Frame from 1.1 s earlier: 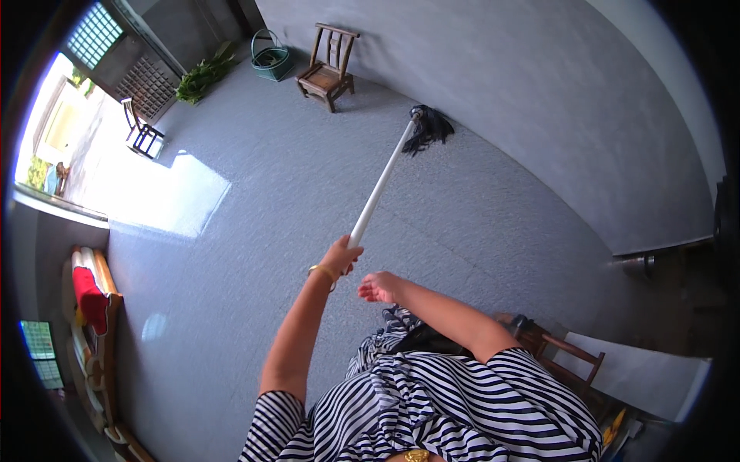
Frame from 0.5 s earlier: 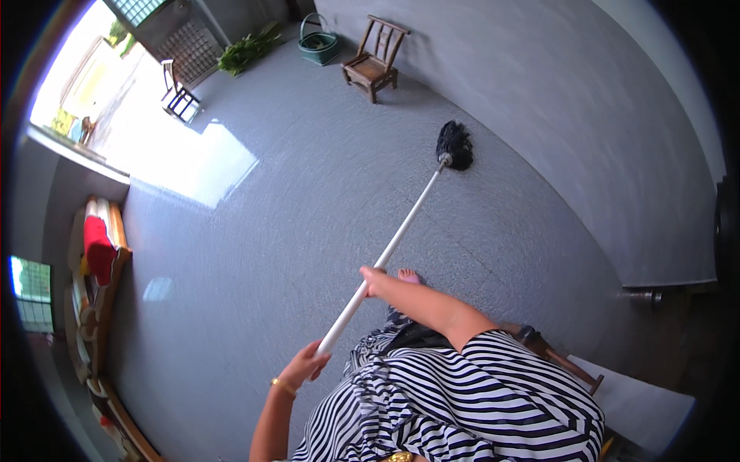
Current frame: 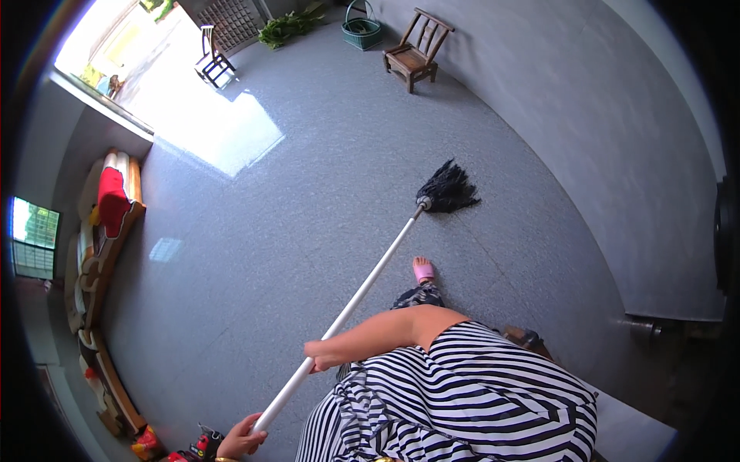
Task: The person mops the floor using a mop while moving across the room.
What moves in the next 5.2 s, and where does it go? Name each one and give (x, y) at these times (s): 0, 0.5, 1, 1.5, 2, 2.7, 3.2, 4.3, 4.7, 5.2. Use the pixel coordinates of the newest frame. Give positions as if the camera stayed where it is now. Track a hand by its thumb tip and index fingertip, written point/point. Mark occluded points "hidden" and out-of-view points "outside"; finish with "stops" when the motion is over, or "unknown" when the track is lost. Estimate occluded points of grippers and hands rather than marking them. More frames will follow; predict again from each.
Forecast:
black string mop with white handle: (370, 281) (412, 203) (447, 155) (402, 234) (351, 330) (366, 199) (376, 184) (356, 355) (348, 265) (356, 275)
left hand: (269, 436)/(266, 421) (361, 329)/(350, 307) (434, 237)/(421, 223) (344, 381)/(333, 361) outside (352, 338)/(333, 313) (369, 333)/(351, 305) outside (372, 410)/(364, 414) (409, 440)/(382, 434)
right hand: (308, 350)/(314, 350) (378, 244)/(378, 246) (431, 179)/(432, 181) (369, 288)/(369, 291) (321, 421)/(323, 419) (348, 248)/(348, 251) (372, 208)/(373, 217) (359, 376)/(362, 376) (345, 255)/(348, 257) (355, 278)/(358, 281)

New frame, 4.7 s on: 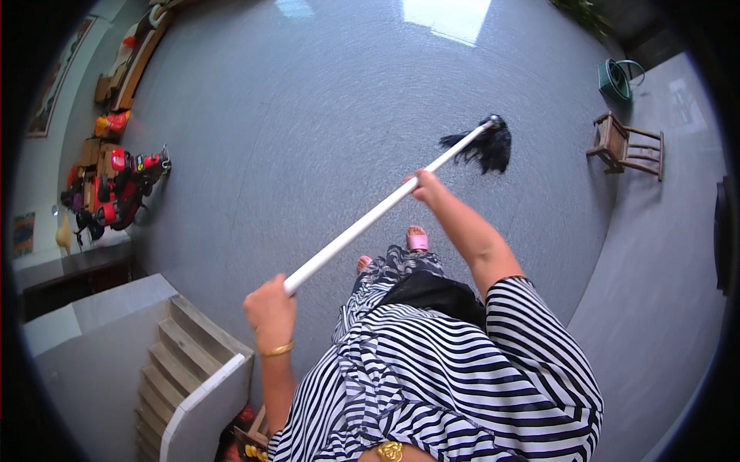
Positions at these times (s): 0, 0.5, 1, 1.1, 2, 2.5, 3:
black string mop with white handle: (412, 185) (408, 199) (303, 304) (291, 317) (305, 296) (366, 219) (424, 229)
left hand: (290, 297)/(282, 293) (284, 349)/(274, 323) outside outside outside (215, 380)/(215, 386) (233, 321)/(215, 292)
right hand: (415, 172)/(413, 175) (399, 194)/(397, 198) (301, 304)/(301, 305) (289, 321)/(291, 321) (309, 292)/(314, 291) (384, 193)/(388, 194) (450, 205)/(452, 207)

